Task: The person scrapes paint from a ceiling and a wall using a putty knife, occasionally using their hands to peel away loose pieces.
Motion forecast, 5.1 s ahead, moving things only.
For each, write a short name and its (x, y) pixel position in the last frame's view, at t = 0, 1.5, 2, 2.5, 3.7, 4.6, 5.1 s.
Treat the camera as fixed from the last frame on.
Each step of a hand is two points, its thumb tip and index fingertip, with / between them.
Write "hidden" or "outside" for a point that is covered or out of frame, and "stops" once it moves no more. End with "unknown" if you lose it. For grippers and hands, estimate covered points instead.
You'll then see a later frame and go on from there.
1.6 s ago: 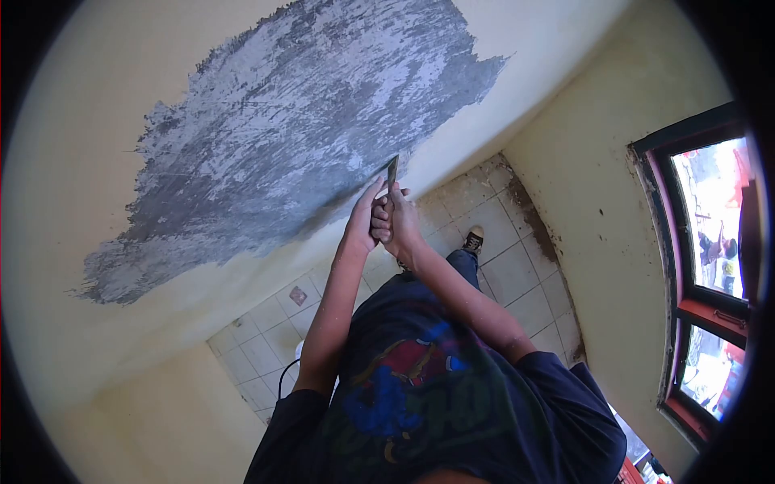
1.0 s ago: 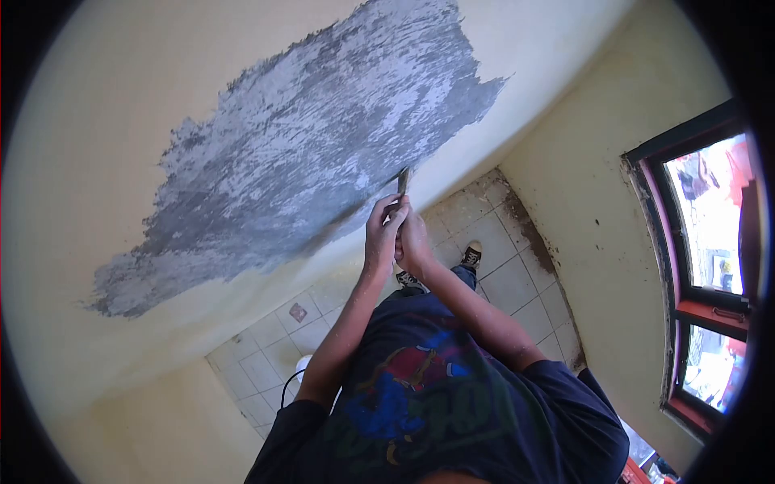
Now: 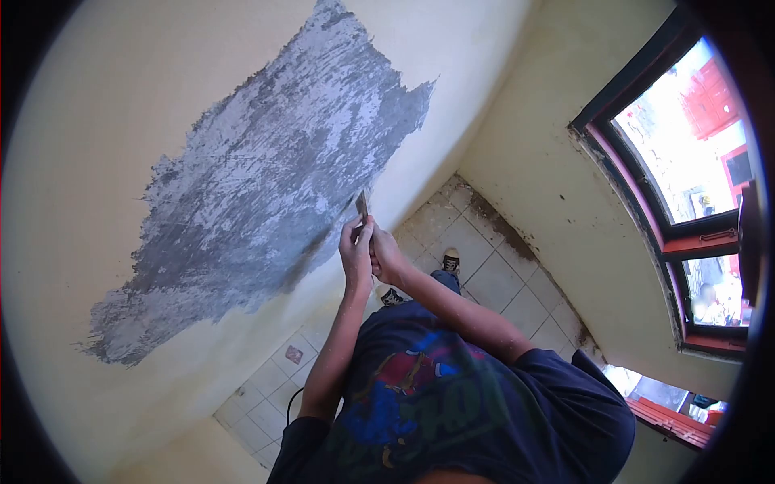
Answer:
metal putty knife: (363, 212) (368, 200) (370, 198) (377, 189) (432, 207) (431, 139) (435, 128)
left hand: (369, 222)/(366, 219) (366, 206)/(371, 199) (369, 210)/(371, 206) (364, 199)/(360, 199) (421, 214)/(413, 210) (429, 139)/(430, 127) (440, 130)/(448, 124)
right hand: (373, 217)/(369, 243) (373, 196)/(364, 216) (379, 194)/(371, 215) (382, 183)/(367, 201) (450, 209)/(448, 209) (456, 134)/(435, 131) (460, 131)/(441, 127)

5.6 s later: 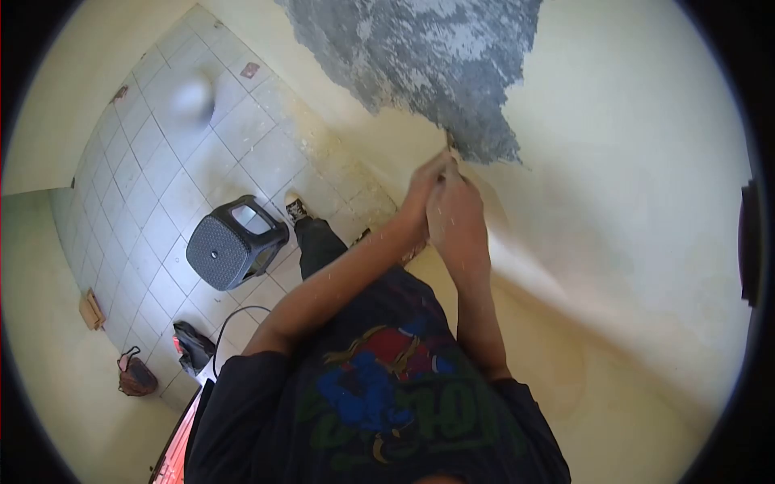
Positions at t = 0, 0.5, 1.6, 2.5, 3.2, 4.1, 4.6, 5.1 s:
metal putty knife: (451, 148) (456, 149) (444, 146) (430, 139) (447, 151) (460, 168) (467, 164) (460, 170)
left hand: (444, 157)/(456, 170) (449, 154)/(462, 165) (428, 141)/(445, 156) (430, 142)/(445, 155) (442, 149)/(457, 163) (455, 165)/(473, 183) (447, 157)/(461, 173) (461, 182)/(471, 199)
right hand: (442, 197)/(456, 173) (438, 183)/(460, 165) (418, 185)/(424, 180) (409, 161)/(420, 153) (428, 182)/(451, 164) (441, 202)/(459, 182) (451, 201)/(473, 179) (450, 215)/(459, 197)

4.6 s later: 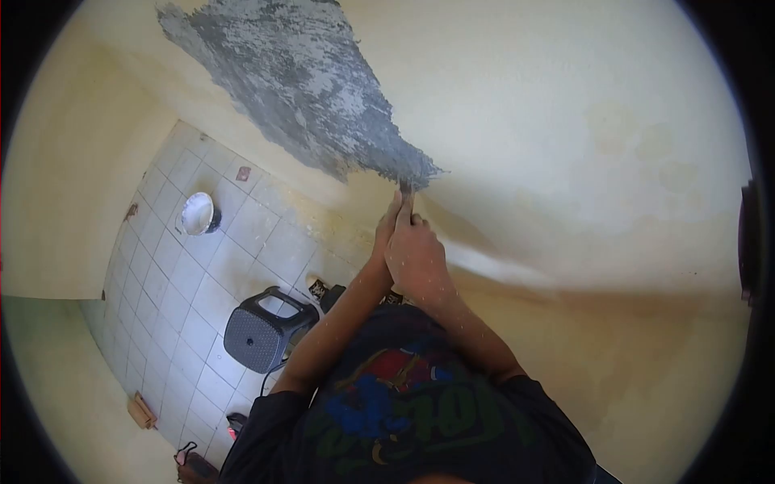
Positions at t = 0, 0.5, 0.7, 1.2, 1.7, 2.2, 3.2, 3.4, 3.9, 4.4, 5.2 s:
metal putty knife: (406, 192) (405, 200) (403, 199) (397, 196) (404, 193) (391, 193) (386, 186) (384, 186) (380, 190) (392, 189) (396, 197)
left hand: (392, 194)/(407, 202) (408, 209)/(423, 220) (407, 210)/(420, 220) (396, 199)/(409, 212) (398, 197)/(408, 212) (392, 202)/(406, 210) (381, 195)/(395, 202) (380, 192)/(393, 199) (381, 197)/(393, 208) (386, 193)/(399, 205) (393, 197)/(405, 211)
right hand: (398, 227)/(412, 202) (410, 240)/(416, 223) (410, 238)/(416, 224) (403, 229)/(407, 206) (399, 231)/(409, 207) (395, 236)/(403, 208) (383, 227)/(390, 198) (382, 224)/(391, 195) (384, 230)/(393, 200) (390, 228)/(401, 199) (392, 231)/(401, 202)

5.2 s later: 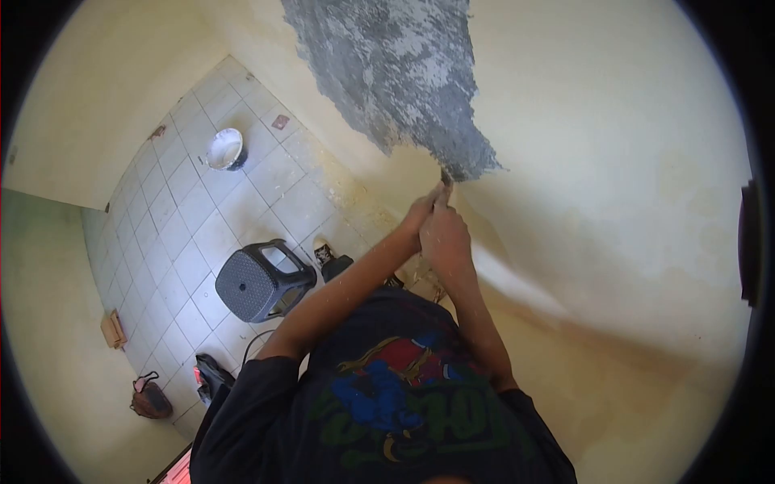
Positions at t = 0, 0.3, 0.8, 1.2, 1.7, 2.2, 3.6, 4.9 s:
metal putty knife: (446, 180) (452, 177) (445, 181) (438, 177) (440, 168) (432, 174) (428, 161) (403, 143)
left hand: (443, 179)/(450, 196) (443, 183)/(450, 201) (443, 183)/(452, 197) (436, 178)/(445, 193) (432, 170)/(442, 185) (429, 171)/(437, 188) (421, 161)/(434, 180) (403, 134)/(424, 155)
right hand: (433, 211)/(449, 186) (436, 217)/(450, 202) (435, 217)/(448, 197) (430, 210)/(445, 188) (426, 205)/(442, 183) (421, 208)/(440, 184) (420, 200)/(431, 182) (385, 158)/(399, 150)

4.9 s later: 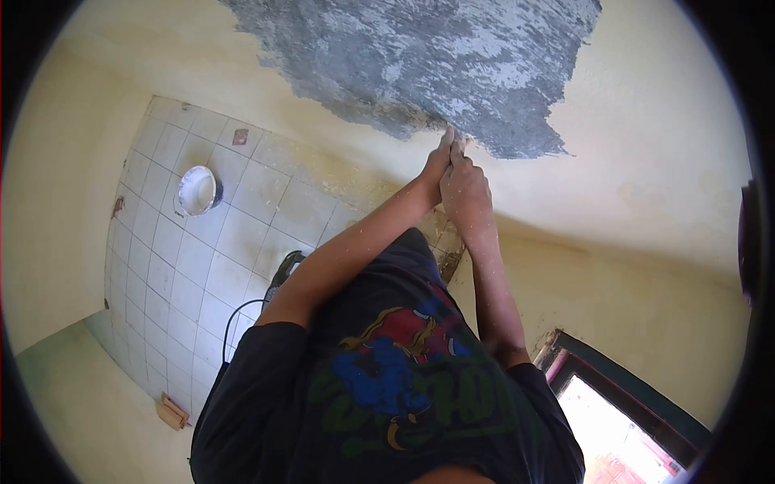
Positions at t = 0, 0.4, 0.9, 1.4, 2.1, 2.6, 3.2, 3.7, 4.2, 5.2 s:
metal putty knife: (458, 140) (461, 138) (461, 140) (458, 139) (457, 142) (452, 152) (495, 184) (514, 176) (513, 179) (479, 158)
left hand: (450, 129)/(475, 144) (451, 124)/(477, 141) (452, 127)/(482, 150) (452, 124)/(484, 151) (445, 125)/(480, 153) (442, 141)/(468, 160) (502, 182)/(499, 196) (516, 167)/(521, 182) (516, 182)/(527, 199) (483, 171)/(478, 168)
right hand: (455, 166)/(460, 151) (456, 164)/(461, 151) (464, 164)/(462, 151) (461, 170)/(460, 153) (452, 166)/(454, 156) (452, 183)/(459, 159) (498, 208)/(495, 193) (523, 189)/(511, 178) (519, 194)/(507, 181) (487, 173)/(477, 159)

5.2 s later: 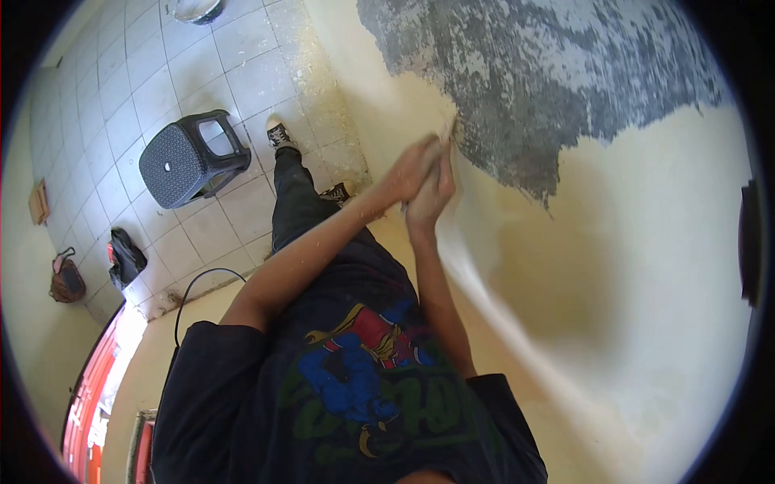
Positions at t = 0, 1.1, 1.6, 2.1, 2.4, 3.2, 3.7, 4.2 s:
metal putty knife: (448, 137) (452, 152) (460, 168) (457, 153) (455, 152) (459, 160) (445, 166) (457, 162)
left hand: (440, 151)/(437, 148) (449, 161)/(446, 169) (461, 174)/(454, 190) (452, 160)/(444, 173) (450, 161)/(446, 182) (458, 176)/(449, 180) (443, 186)/(447, 159) (454, 192)/(458, 157)
right hand: (443, 156)/(445, 135) (446, 168)/(438, 150) (458, 190)/(452, 167) (446, 172)/(440, 151) (442, 174)/(435, 158) (454, 178)/(453, 162) (458, 174)/(449, 151) unknown

